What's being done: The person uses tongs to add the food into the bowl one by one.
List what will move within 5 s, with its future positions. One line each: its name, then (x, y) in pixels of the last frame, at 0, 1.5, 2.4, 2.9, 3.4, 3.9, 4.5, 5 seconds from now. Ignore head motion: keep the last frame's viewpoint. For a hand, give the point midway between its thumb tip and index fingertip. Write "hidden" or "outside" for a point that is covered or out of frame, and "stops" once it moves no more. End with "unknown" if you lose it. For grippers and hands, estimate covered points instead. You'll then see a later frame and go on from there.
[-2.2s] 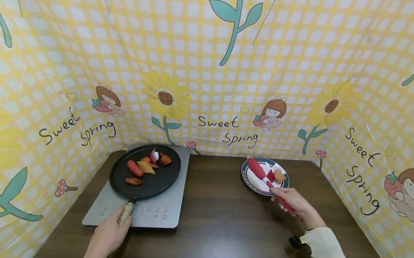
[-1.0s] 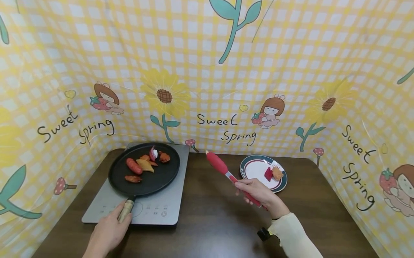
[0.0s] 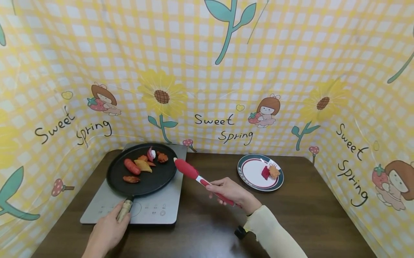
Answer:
red kitchen tongs: (201, 181) (171, 184) (163, 185) (160, 185) (158, 185) (155, 185) (155, 186) (166, 178)
cream-white dumpling: (175, 159) (144, 172) (139, 177) stops
right hand: (200, 189) (172, 191) (167, 194) (163, 195) (158, 194) (155, 195) (157, 194) (171, 188)

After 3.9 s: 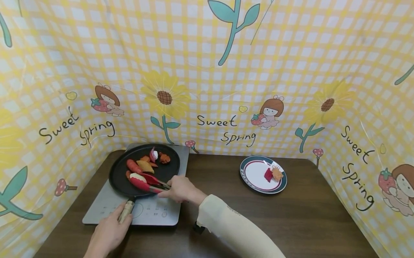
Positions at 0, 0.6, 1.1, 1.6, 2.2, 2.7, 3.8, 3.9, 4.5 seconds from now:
red kitchen tongs: (157, 186) (157, 187) (168, 180) (198, 173) (228, 174) (248, 176) (270, 178) (271, 178) (284, 182)
right hand: (157, 196) (158, 195) (172, 189) (199, 181) (226, 184) (244, 183) (268, 185) (269, 184) (280, 186)

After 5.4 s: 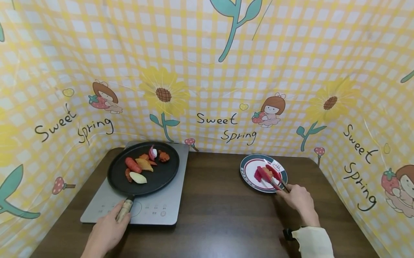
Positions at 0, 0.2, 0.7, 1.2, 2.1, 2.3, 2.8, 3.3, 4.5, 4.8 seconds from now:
red kitchen tongs: (277, 183) (279, 184) (280, 185) (282, 182) (279, 179) (278, 178) (270, 178) (259, 178) (222, 175) (213, 175)
light orange fried chicken piece: (268, 173) (268, 173) (269, 173) (267, 165) (261, 158) (260, 157) (250, 154) (238, 157) (196, 154) (187, 155)
right hand: (274, 189) (275, 191) (278, 196) (275, 190) (271, 187) (269, 186) (263, 187) (253, 189) (218, 183) (209, 183)

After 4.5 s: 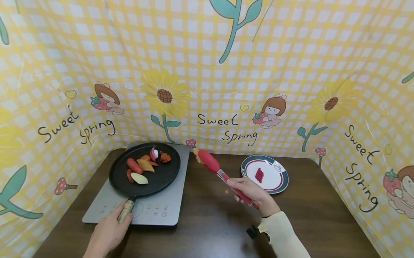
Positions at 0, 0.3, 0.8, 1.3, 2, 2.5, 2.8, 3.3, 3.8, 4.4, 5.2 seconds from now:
red kitchen tongs: (223, 176) (214, 175) (196, 176) (184, 177) (176, 175) (173, 175) (172, 174) (169, 173) (167, 172) (167, 172) (184, 164)
light orange fried chicken piece: (197, 155) (187, 155) (169, 159) (160, 163) (160, 163) (157, 163) (155, 163) stops
right hand: (218, 183) (210, 184) (193, 183) (180, 183) (175, 182) (173, 183) (172, 182) (168, 179) (166, 178) (167, 178) (182, 169)

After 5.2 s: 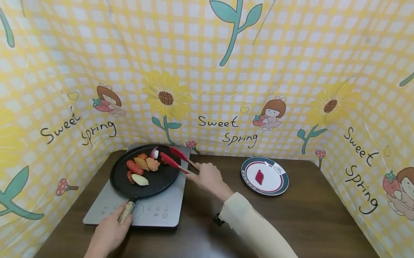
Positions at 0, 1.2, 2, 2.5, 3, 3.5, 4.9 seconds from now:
red kitchen tongs: (184, 165) (237, 170) (261, 178) (270, 183) (274, 187) stops
right hand: (183, 171) (232, 179) (257, 183) (267, 189) (270, 197) stops

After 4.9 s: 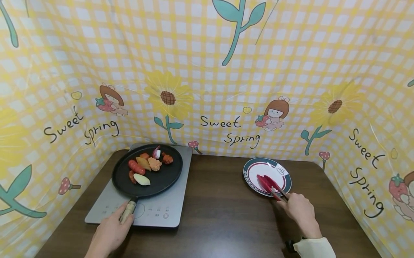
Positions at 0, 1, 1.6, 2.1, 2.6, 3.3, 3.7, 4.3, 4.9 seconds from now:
red kitchen tongs: (276, 192) (275, 191) (275, 188) (276, 187) (277, 185) (276, 184) (271, 184) (265, 182) (252, 182)
dark red meat slice: (265, 181) (263, 178) (260, 170) (260, 165) (261, 159) (259, 155) (254, 156) (247, 156) (231, 154)
right hand: (272, 199) (271, 201) (270, 198) (269, 195) (269, 194) (268, 194) (264, 195) (258, 193) (246, 190)

